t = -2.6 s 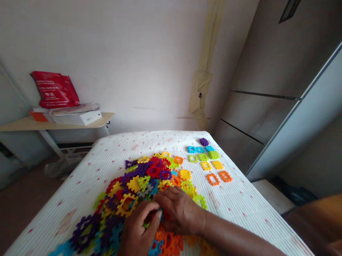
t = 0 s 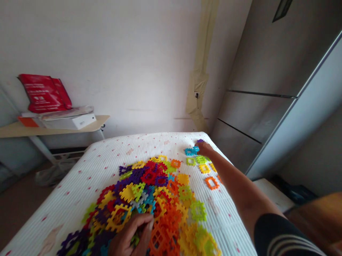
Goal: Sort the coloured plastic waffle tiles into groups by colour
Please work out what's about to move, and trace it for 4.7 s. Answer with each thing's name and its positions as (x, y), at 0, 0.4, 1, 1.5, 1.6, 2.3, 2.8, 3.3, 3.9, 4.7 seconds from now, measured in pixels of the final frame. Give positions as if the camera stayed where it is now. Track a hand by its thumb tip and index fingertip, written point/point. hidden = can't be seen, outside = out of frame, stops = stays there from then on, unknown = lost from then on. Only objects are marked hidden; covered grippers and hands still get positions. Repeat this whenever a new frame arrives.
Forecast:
blue waffle tile with open centre: hidden hidden hidden (148, 203) (148, 203) (147, 205) (151, 213) (151, 214) (150, 214) (150, 219)
right hand: (199, 153)/(195, 146) (200, 155)/(194, 148) (200, 154)/(194, 147) (174, 189)/(168, 186) (166, 202)/(158, 202) (152, 212)/(155, 212) (161, 218)/(155, 218) (162, 219)/(155, 220) (162, 221)/(155, 222) (160, 229)/(154, 225)

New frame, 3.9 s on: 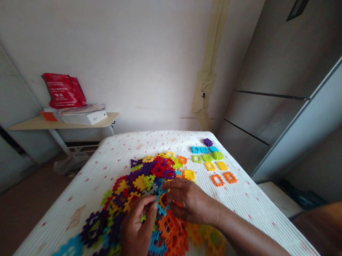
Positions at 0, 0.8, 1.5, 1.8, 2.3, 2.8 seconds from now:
blue waffle tile with open centre: (164, 200) (163, 204) (163, 207) (163, 207) stops
right hand: (173, 207)/(167, 207) (171, 213)/(167, 210) (170, 216)/(159, 202) (169, 216)/(159, 201) (168, 221)/(158, 202) (167, 220)/(158, 200)

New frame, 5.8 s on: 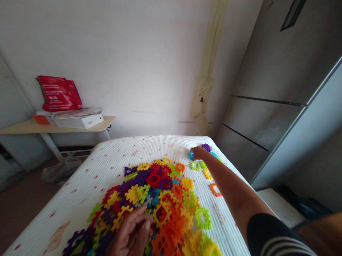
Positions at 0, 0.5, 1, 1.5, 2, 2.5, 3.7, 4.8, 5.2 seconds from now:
solid blue waffle tile: (175, 181) (175, 181) (175, 181) (173, 183) (173, 181) (169, 179) (143, 211) stops
right hand: (194, 161)/(191, 153) (182, 166)/(179, 165) (173, 185)/(174, 180) (171, 187)/(172, 180) (172, 184)/(174, 178) (173, 179)/(172, 172) (152, 215)/(152, 202) stops

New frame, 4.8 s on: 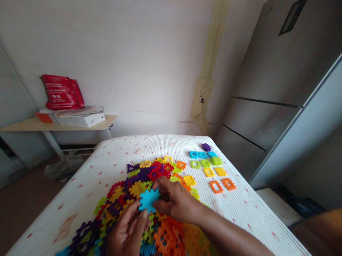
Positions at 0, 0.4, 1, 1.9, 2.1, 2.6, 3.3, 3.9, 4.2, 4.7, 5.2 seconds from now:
solid blue waffle tile: (149, 201) (149, 201) (149, 201) (149, 207) (147, 207) (148, 203) (150, 208) (151, 208) (151, 209) (153, 211) (153, 211)
left hand: (147, 211)/(142, 203) (148, 211)/(142, 204) (149, 209)/(144, 203) (147, 210)/(142, 200) (148, 209)/(142, 200) (148, 210)/(141, 201) (150, 211)/(144, 201) (151, 211)/(145, 201) (151, 211)/(146, 201) (155, 212)/(151, 203) (156, 213)/(151, 203)
right hand: (156, 208)/(154, 195) (156, 208)/(153, 194) (154, 209)/(152, 193) (152, 214)/(157, 207) (151, 213)/(156, 206) (153, 216)/(147, 190) (157, 221)/(145, 197) (157, 222)/(147, 198) (157, 223)/(147, 200) (157, 228)/(151, 205) (157, 228)/(153, 206)

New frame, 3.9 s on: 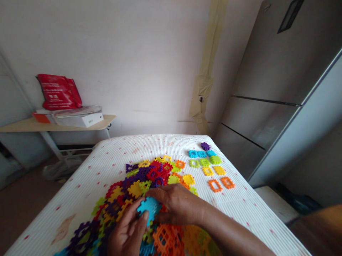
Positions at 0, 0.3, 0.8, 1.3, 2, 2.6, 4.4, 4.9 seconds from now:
solid blue waffle tile: (149, 208) (149, 209) (152, 210) (152, 211) (152, 210) (150, 205) (210, 151) (210, 152)
right hand: (156, 222)/(145, 198) (156, 223)/(146, 200) (155, 228)/(150, 205) (156, 228)/(152, 206) (156, 227)/(152, 207) (155, 216)/(144, 191) (207, 149)/(207, 147) unknown

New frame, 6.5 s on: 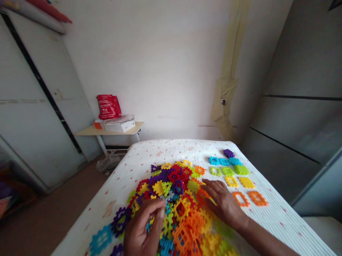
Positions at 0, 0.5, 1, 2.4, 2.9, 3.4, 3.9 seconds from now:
left hand: (162, 210)/(164, 205) (113, 199)/(111, 196) (123, 202)/(122, 196) (133, 194)/(137, 189) (163, 174)/(161, 169) (166, 172)/(163, 168) (161, 174)/(161, 175)
right hand: (206, 197)/(199, 188) (198, 206)/(193, 197) stops

